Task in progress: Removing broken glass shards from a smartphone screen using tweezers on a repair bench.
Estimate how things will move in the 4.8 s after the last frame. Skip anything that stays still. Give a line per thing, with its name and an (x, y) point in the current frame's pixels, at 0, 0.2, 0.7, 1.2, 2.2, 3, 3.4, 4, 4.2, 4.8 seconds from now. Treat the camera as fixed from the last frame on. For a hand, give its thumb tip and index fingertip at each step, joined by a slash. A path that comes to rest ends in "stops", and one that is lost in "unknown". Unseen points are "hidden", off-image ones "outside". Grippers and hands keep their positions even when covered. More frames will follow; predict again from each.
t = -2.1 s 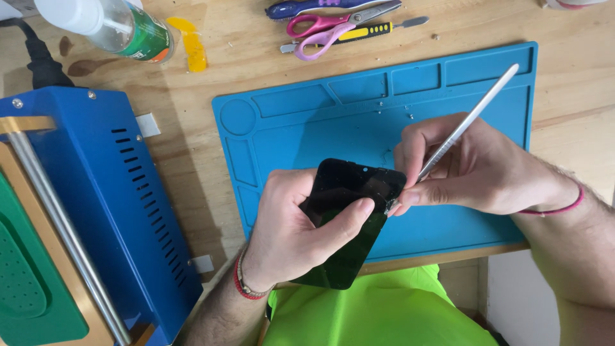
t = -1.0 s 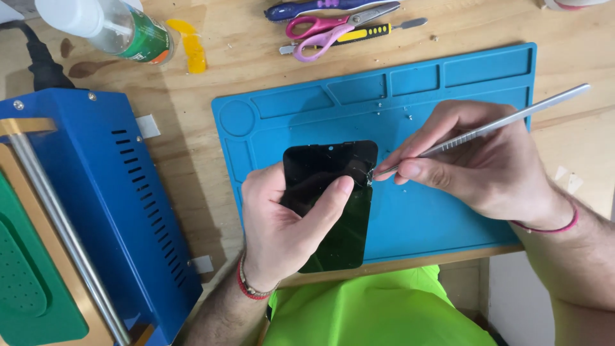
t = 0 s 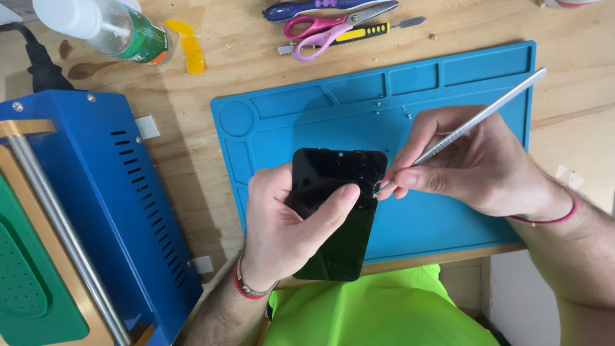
cracked black smartphone screen: (334, 213) (335, 216) (337, 213) (321, 203) stops
silver metal scalpel: (461, 131) (457, 131) (453, 126) (454, 147) (403, 155) (431, 134) (416, 143) (432, 141) (426, 134) (422, 140)
left hand: (356, 186)/(359, 173) (360, 188)/(369, 178) (362, 190)/(373, 180) (339, 174)/(336, 178) (330, 171)/(322, 184) (333, 172)/(321, 191) (335, 172)/(324, 187) (335, 170)/(330, 176) stops
right hand: (401, 183)/(400, 176) (404, 187)/(401, 179) (402, 185)/(399, 178) (413, 218)/(407, 209) (383, 114)/(379, 124) (390, 114)/(388, 104) (384, 127)/(376, 116) (393, 123)/(383, 117) (400, 124)/(380, 105) (395, 131)/(384, 115)

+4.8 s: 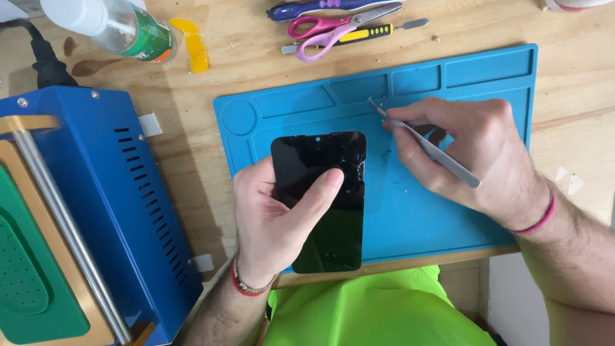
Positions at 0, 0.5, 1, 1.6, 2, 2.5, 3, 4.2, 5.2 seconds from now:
cracked black smartphone screen: (323, 202) (323, 201) (322, 202) (322, 202) (323, 200) (326, 201) (348, 221) (337, 206) (339, 203)
silver metal scalpel: (425, 143) (434, 147) (429, 141) (407, 145) (413, 156) (445, 139) (495, 159) (517, 105) (508, 114)
left hand: (337, 170)/(333, 178) (337, 170)/(334, 173) (336, 171)/(332, 179) (337, 172)/(333, 177) (337, 169)/(339, 163) (342, 172)/(339, 159) (378, 201)/(377, 201) (356, 182)/(358, 174) (355, 177)/(349, 182)
right hand: (398, 133)/(387, 118) (401, 133)/(395, 122) (398, 126)/(390, 118) (388, 147)/(378, 119) (393, 148)/(380, 129) (431, 131)/(415, 125) (469, 166)/(452, 168) (493, 117)/(446, 103) (424, 156)/(432, 146)

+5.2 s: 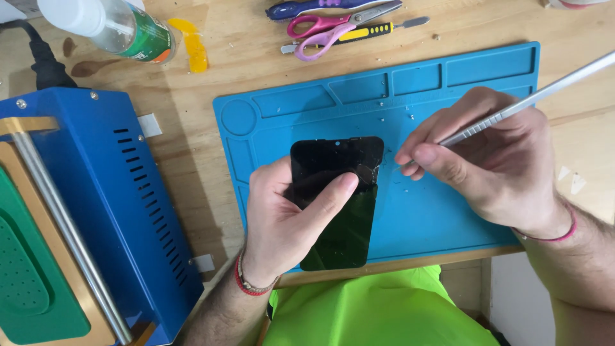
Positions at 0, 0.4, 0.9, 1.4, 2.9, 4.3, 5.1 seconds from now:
silver metal scalpel: (504, 113) (496, 124) (496, 127) (495, 130) (473, 123) (500, 132) (444, 183)
left hand: (351, 177)/(346, 182) (353, 177)/(349, 181) (354, 178)/(352, 175) (356, 178)/(357, 164) (358, 183)/(361, 172) (354, 182)/(357, 166) (364, 191)/(370, 174)
right hand: (421, 156)/(429, 145) (414, 166)/(423, 151) (411, 159)/(411, 153) (404, 166)/(401, 156) (399, 183)/(403, 169) (426, 157)/(390, 161) (385, 201)/(384, 198)

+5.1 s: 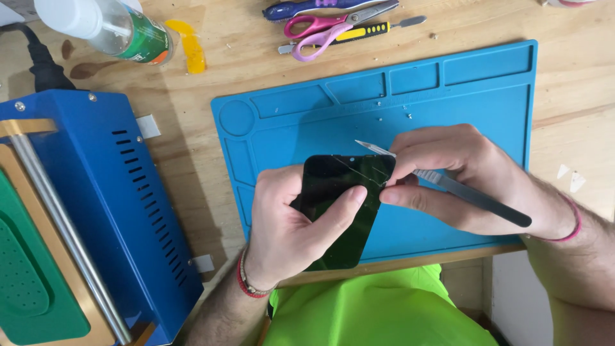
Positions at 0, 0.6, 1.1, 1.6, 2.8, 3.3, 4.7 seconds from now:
cracked black smartphone screen: (337, 211) (333, 212) (332, 205) (336, 205) (335, 203) (337, 206) (338, 196)
silver metal scalpel: (443, 181) (456, 164) (432, 179) (427, 179) (447, 160) (513, 126) (446, 192)
left hand: (363, 189)/(369, 173) (352, 186)/(347, 188) (351, 175)/(355, 168) (353, 175)/(345, 179) (353, 176)/(357, 169) (353, 175)/(346, 160) (353, 193)/(319, 176)
right hand: (384, 199)/(384, 197) (394, 179)/(382, 174) (377, 184)/(379, 183) (379, 183)/(389, 187) (390, 163)/(386, 163) (462, 104)/(454, 97) (376, 192)/(386, 178)

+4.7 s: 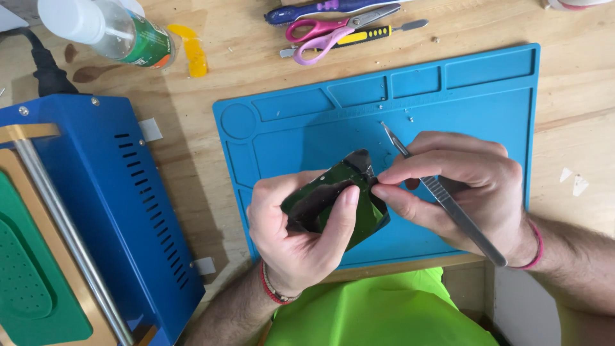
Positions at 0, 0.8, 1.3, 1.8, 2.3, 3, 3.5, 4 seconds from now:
cracked black smartphone screen: (335, 199) (337, 205) (337, 207) (333, 201) (335, 204) (337, 205) (337, 206) (340, 211)
silver metal scalpel: (443, 195) (444, 196) (479, 174) (504, 93) (463, 116) (496, 108) (467, 115) (455, 115)
left hand: (350, 195)/(316, 179) (360, 203)/(337, 197) (344, 183)/(310, 169) (348, 175)/(323, 154) (352, 176)/(329, 156) (356, 177)/(330, 160) (356, 178)/(330, 160) (360, 183)/(337, 166)
right hand: (374, 194)/(383, 181) (375, 199)/(386, 184) (463, 158)/(407, 136) (453, 126)/(420, 132) (395, 171)/(393, 158) (415, 173)/(422, 150) (396, 166)/(401, 159) (395, 173)/(401, 168)

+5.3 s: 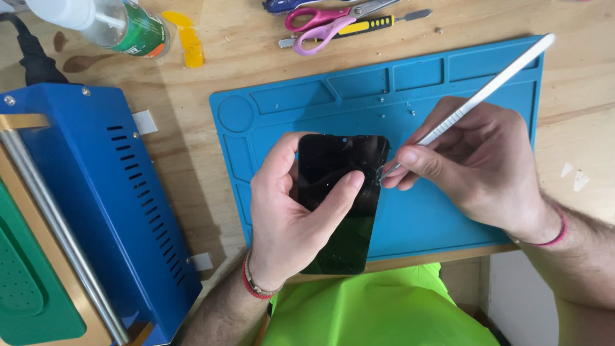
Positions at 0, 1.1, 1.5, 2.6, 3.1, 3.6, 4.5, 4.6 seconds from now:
cracked black smartphone screen: (338, 204) (342, 210) (345, 211) (334, 203) (332, 196) (339, 187) (334, 206) (334, 208)
silver metal scalpel: (467, 107) (453, 117) (449, 118) (441, 102) (431, 173) (425, 186) (438, 132) (436, 136)
left hand: (359, 173)/(334, 159) (366, 180)/(344, 164) (369, 184)/(346, 165) (355, 174)/(326, 155) (350, 170)/(318, 153) (358, 176)/(325, 161) (355, 172)/(330, 157) (354, 172)/(329, 158)
right hand: (401, 160)/(404, 158) (394, 176)/(397, 175) (397, 183)/(397, 178) (406, 153)/(398, 158) (383, 192)/(382, 164) (374, 187)/(384, 176) (396, 164)/(406, 163) (393, 169)/(403, 171)

